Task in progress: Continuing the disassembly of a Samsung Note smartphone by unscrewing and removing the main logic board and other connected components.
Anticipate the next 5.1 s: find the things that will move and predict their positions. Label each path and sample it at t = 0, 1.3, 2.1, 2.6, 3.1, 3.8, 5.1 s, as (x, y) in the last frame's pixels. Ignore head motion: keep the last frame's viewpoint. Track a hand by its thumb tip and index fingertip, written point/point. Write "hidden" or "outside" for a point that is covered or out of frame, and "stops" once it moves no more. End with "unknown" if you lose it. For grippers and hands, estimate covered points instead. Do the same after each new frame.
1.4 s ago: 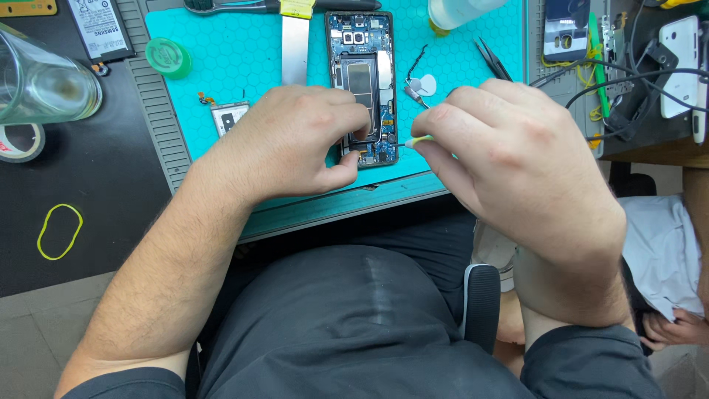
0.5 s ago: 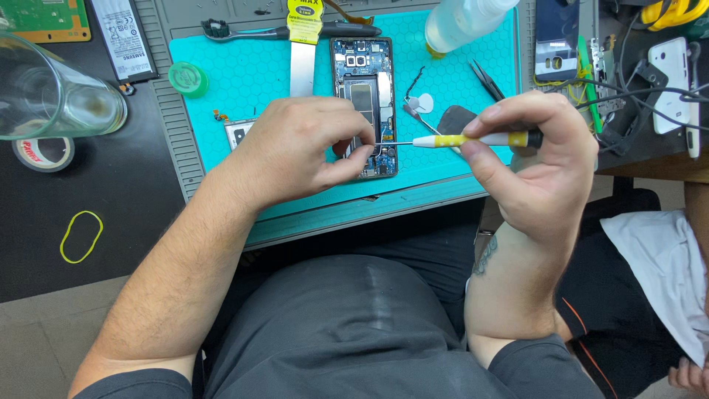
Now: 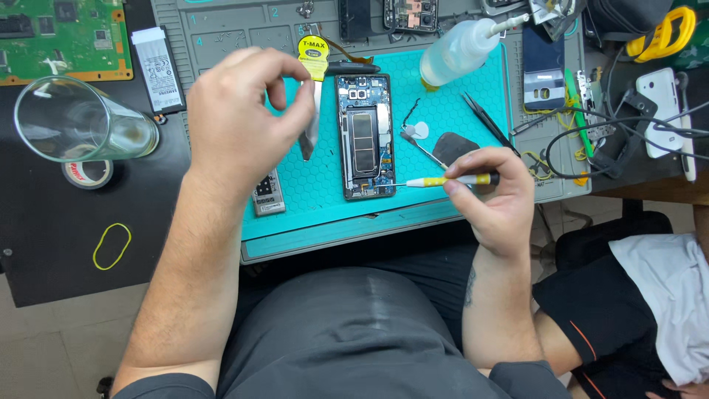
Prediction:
yellow and white precision screwdriver: (440, 181) (431, 192) (403, 195) (397, 195) (397, 194) (397, 194) (404, 191)
left hand: (302, 84)/(300, 90) (369, 153)/(369, 140) stops
right hand: (447, 179)/(463, 166) (431, 187)/(439, 189) (400, 194)/(410, 189) (409, 190)/(391, 174) (404, 192)/(411, 191) (415, 200)/(401, 191) (406, 188)/(397, 174)

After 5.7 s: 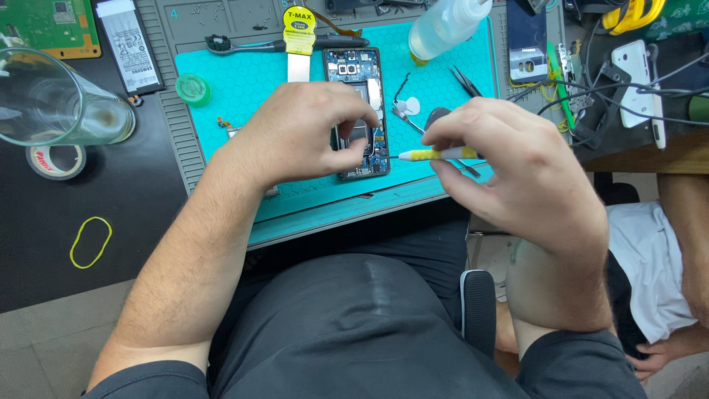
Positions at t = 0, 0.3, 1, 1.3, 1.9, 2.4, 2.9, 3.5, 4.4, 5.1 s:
yellow and white precision screwdriver: (436, 154) (443, 155) (447, 151) (454, 146) (456, 140) (463, 149) (444, 158) (427, 164) hidden (387, 171)
left hand: (357, 144)/(370, 134) (367, 155)/(373, 141) (373, 160)/(380, 151) (377, 161)/(383, 160) (293, 2)/(289, 6) outside (351, 122)/(355, 111) (352, 132)/(347, 123) stops
right hand: (437, 155)/(430, 145) (446, 161)/(438, 143) (450, 156)/(447, 137) (451, 150)/(458, 129) (459, 142)/(469, 121) (461, 153)/(471, 136) (435, 161)/(435, 139) (418, 165)/(417, 139) (389, 173)/(370, 148) (393, 171)/(374, 156)

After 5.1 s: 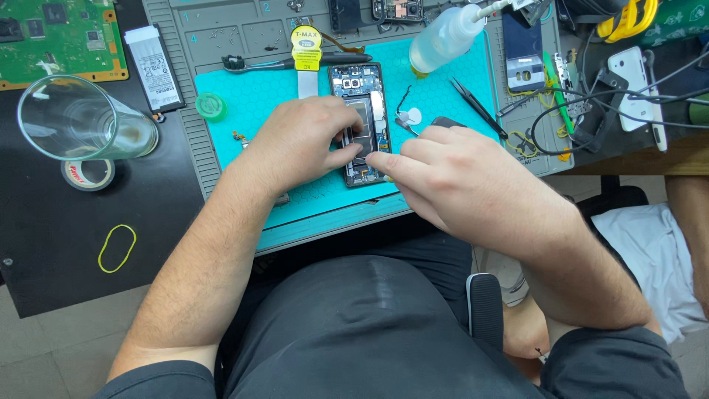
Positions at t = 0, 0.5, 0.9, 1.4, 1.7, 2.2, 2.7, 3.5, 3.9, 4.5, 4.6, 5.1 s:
yellow and white precision screwdriver: (389, 178) hidden hidden hidden hidden hidden (444, 135) (443, 156) (458, 156) (451, 161) (448, 164) (446, 168)
left hand: (357, 147)/(353, 137) (358, 147)/(353, 136) (357, 148)/(352, 136) (357, 149)/(354, 135) (357, 149)/(351, 136) (358, 147)/(353, 134) (368, 161)/(373, 144) outside (328, 54)/(326, 34) (352, 135)/(355, 116) (353, 138)/(355, 120) (370, 160)/(366, 145)
right hand: (395, 178)/(377, 165) (399, 177)/(384, 166) (388, 181)/(407, 178) (412, 179)/(394, 176) (404, 183)/(385, 186) (409, 177)/(382, 181) (446, 136)/(461, 124) (449, 155)/(470, 139) (464, 155)/(485, 143) (468, 144)/(489, 128) (465, 142)/(479, 130) (459, 145)/(474, 133)

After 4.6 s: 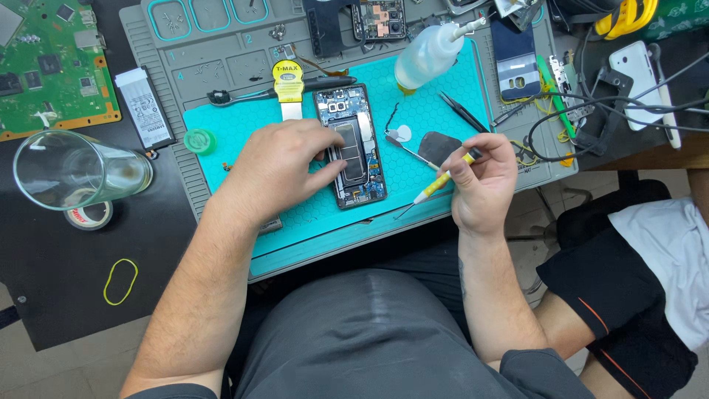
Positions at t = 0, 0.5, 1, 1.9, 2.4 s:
yellow and white precision screwdriver: (439, 182) (437, 186) (457, 183) (436, 194) (409, 200)
left hand: (338, 164)/(339, 146) (356, 184)/(353, 169) (359, 178)/(352, 172) (350, 180)/(347, 172) (326, 145)/(330, 133)
right hand: (455, 160)/(469, 145) (447, 163)/(464, 148) (423, 177)/(428, 162) (409, 195)/(405, 183) (385, 203)/(390, 184)

